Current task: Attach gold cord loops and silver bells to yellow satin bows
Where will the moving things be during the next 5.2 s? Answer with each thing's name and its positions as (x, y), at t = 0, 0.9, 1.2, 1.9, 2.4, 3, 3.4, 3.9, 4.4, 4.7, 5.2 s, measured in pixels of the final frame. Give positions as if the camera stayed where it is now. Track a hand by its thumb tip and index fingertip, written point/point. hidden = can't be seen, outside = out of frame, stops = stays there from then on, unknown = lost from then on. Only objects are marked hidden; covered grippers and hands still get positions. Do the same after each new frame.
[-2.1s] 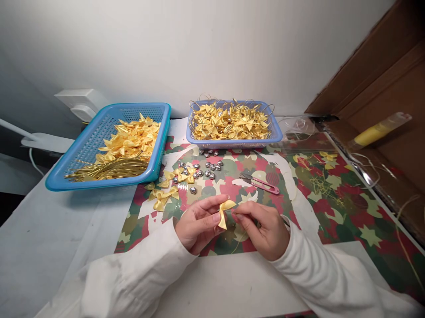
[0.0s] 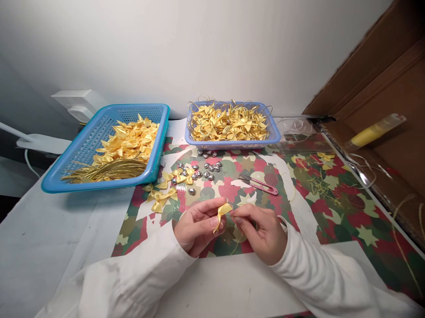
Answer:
yellow satin bow: (221, 214) (222, 216) (221, 215) (224, 219) (225, 218) (228, 218) (229, 220) (231, 223) (222, 210) (222, 193) (222, 193)
needle with yellow thread: (229, 215) (230, 217) (229, 216) (232, 220) hidden hidden hidden hidden (371, 212) (267, 196) (229, 218)
small silver bell: hidden hidden hidden hidden hidden hidden hidden hidden hidden (192, 191) (222, 211)
left hand: (221, 222)/(223, 202) (225, 224)/(228, 204) (223, 222)/(226, 202) (226, 224)/(230, 208) (227, 222)/(232, 207) (229, 221)/(234, 205) (230, 223)/(234, 204) (231, 225)/(240, 207) (214, 215)/(231, 199) (195, 193)/(196, 189) (222, 209)/(224, 206)
right hand: (240, 217)/(234, 224) (240, 218)/(237, 230) (243, 216)/(237, 228) (239, 219)/(239, 231) (240, 219)/(232, 230) (238, 214)/(233, 220) (238, 218)/(231, 218) (244, 213)/(237, 224) outside (292, 202)/(284, 208) (237, 222)/(232, 227)

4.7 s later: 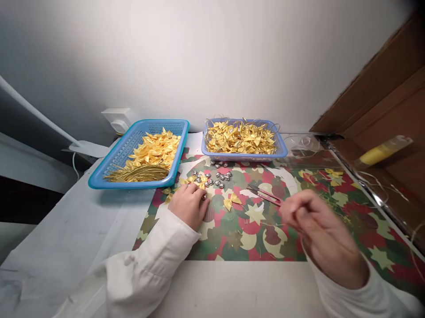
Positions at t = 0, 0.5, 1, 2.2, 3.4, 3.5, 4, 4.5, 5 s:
yellow satin bow: (231, 201) (231, 201) (231, 201) (231, 201) (242, 221) (243, 227) (239, 219) stops
needle with yellow thread: (274, 202) (239, 222) (240, 222) (235, 226) hidden hidden hidden (244, 226) (243, 225)
small silver bell: (205, 196) (233, 214) (235, 216) (232, 236) (245, 231) (244, 233) (246, 232) hidden hidden
left hand: (207, 198)/(208, 194) (234, 212)/(234, 211) (235, 219)/(234, 215) (230, 217)/(229, 222) (239, 223)/(236, 223) (239, 222)/(235, 225) (242, 224)/(233, 223) (239, 226)/(234, 228) (234, 224)/(232, 229)
right hand: (295, 209)/(288, 214) (246, 226)/(241, 230) (246, 225)/(244, 230) (241, 225)/(237, 230) (248, 220)/(246, 230) (247, 219)/(245, 229) (247, 218)/(253, 236) (247, 228)/(264, 244) (248, 229)/(264, 242)

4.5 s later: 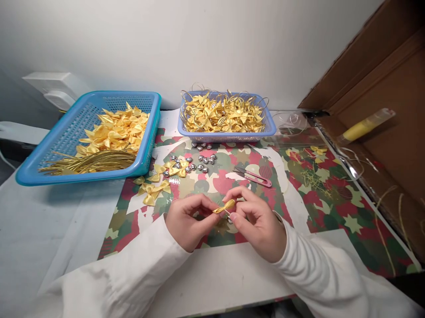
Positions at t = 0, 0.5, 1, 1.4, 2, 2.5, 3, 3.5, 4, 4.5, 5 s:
left hand: (223, 212)/(219, 216) (219, 212)/(217, 217) (217, 215)/(217, 222) (214, 214)/(220, 221) (217, 214)/(220, 217) (216, 220)/(221, 225) (214, 216)/(214, 221) (219, 214)/(220, 216) (221, 213)/(223, 216) (221, 214)/(219, 219) (218, 215)/(219, 220)
right hand: (232, 215)/(250, 229) (233, 215)/(250, 228) (232, 217)/(244, 232) (232, 217)/(245, 232) (233, 216)/(242, 234) (233, 218)/(241, 236) (232, 217)/(239, 234) (233, 216)/(246, 233) (233, 214)/(244, 231) (234, 217)/(249, 231) (234, 218)/(249, 231)

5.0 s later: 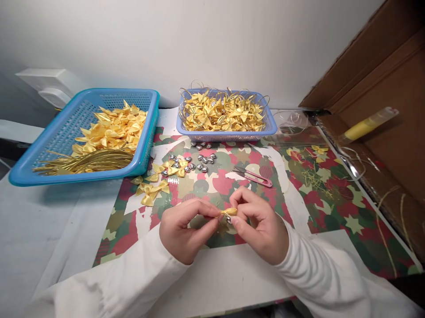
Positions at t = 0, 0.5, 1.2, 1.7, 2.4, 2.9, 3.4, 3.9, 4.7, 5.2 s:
yellow satin bow: (228, 212) (228, 212) (225, 214) (222, 203) (226, 202) (226, 202) (230, 207) (221, 204) (214, 204) (208, 208)
needle with yellow thread: hidden hidden hidden hidden hidden hidden hidden (289, 195) (268, 167) (258, 154)
small silver bell: (228, 220) (228, 220) hidden hidden (230, 223) (230, 223) (230, 223) (224, 218) (213, 210) (215, 214)
left hand: (218, 217)/(219, 221) (217, 219)/(221, 223) (216, 223)/(225, 226) (214, 216)/(223, 217) (219, 218)/(231, 217) (220, 216)/(229, 218) (222, 217)/(229, 221) (209, 205)/(216, 209) (217, 207)/(209, 206) (214, 211)/(213, 209)
right hand: (234, 220)/(250, 233) (234, 220)/(248, 235) (234, 218)/(237, 238) (226, 208)/(224, 219) (227, 205)/(226, 219) (236, 203)/(230, 200) (240, 195)/(233, 202) (360, 165)/(357, 175) (222, 216)/(213, 218) (269, 156)/(259, 154)

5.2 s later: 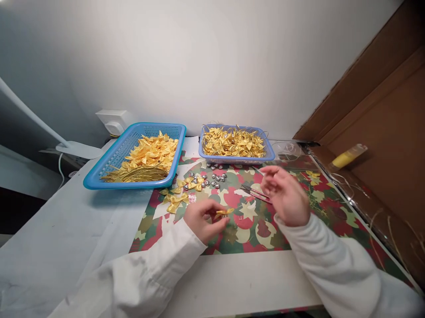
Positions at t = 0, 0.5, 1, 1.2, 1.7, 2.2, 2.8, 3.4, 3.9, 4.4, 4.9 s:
yellow satin bow: (224, 213) (233, 231) (233, 231) (228, 218) stops
needle with yellow thread: (260, 173) (240, 165) (232, 168) stops
small silver bell: (227, 221) (228, 227) (228, 231) (225, 223) stops
gold cord piece: hidden hidden hidden hidden (181, 163) (218, 189) (223, 204) (232, 217) (230, 227) stops
left hand: (227, 218)/(226, 216) (223, 227)/(224, 236) (228, 241)/(229, 226) (175, 181)/(177, 172) (155, 158)/(151, 170) (206, 189)/(208, 186) (220, 199)/(216, 207) (226, 214)/(225, 210) (225, 215)/(228, 215) (223, 214)/(225, 218) (226, 217)/(226, 223)
right hand: (268, 174)/(261, 173) (237, 140)/(237, 143) (225, 145)/(225, 145) (228, 144)/(229, 144) (202, 166)/(203, 156) (235, 192)/(235, 203) (232, 203)/(231, 204) (232, 207)/(231, 206) (229, 210)/(230, 208) (229, 215)/(232, 208) (232, 214)/(230, 220)

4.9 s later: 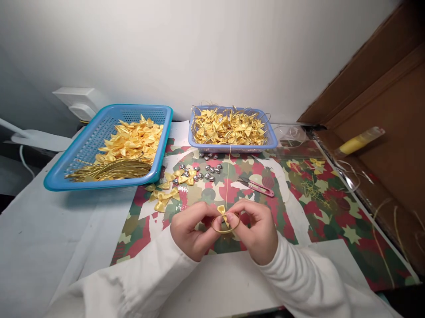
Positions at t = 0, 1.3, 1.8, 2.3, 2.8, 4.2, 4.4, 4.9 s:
yellow satin bow: (224, 215) (224, 215) (224, 215) (224, 215) (225, 212) (221, 211) (222, 211) (210, 195)
small silver bell: (222, 220) (222, 220) (222, 220) hidden hidden hidden hidden (211, 202)
gold cord piece: (225, 231) (224, 234) (225, 228) (226, 215) (232, 216) (225, 210) (226, 208) hidden
left hand: (220, 219)/(221, 225) (219, 219)/(221, 225) (220, 216)/(219, 214) (219, 215)/(216, 219) (227, 215)/(224, 214) (221, 216)/(219, 223) (222, 215)/(219, 225) (213, 197)/(206, 203)
right hand: (228, 215)/(226, 221) (230, 219)/(229, 224) (230, 216)/(234, 227) (235, 216)/(239, 224) (231, 213)/(239, 224) (226, 212)/(224, 214) (224, 211)/(222, 218) (263, 230)/(259, 239)

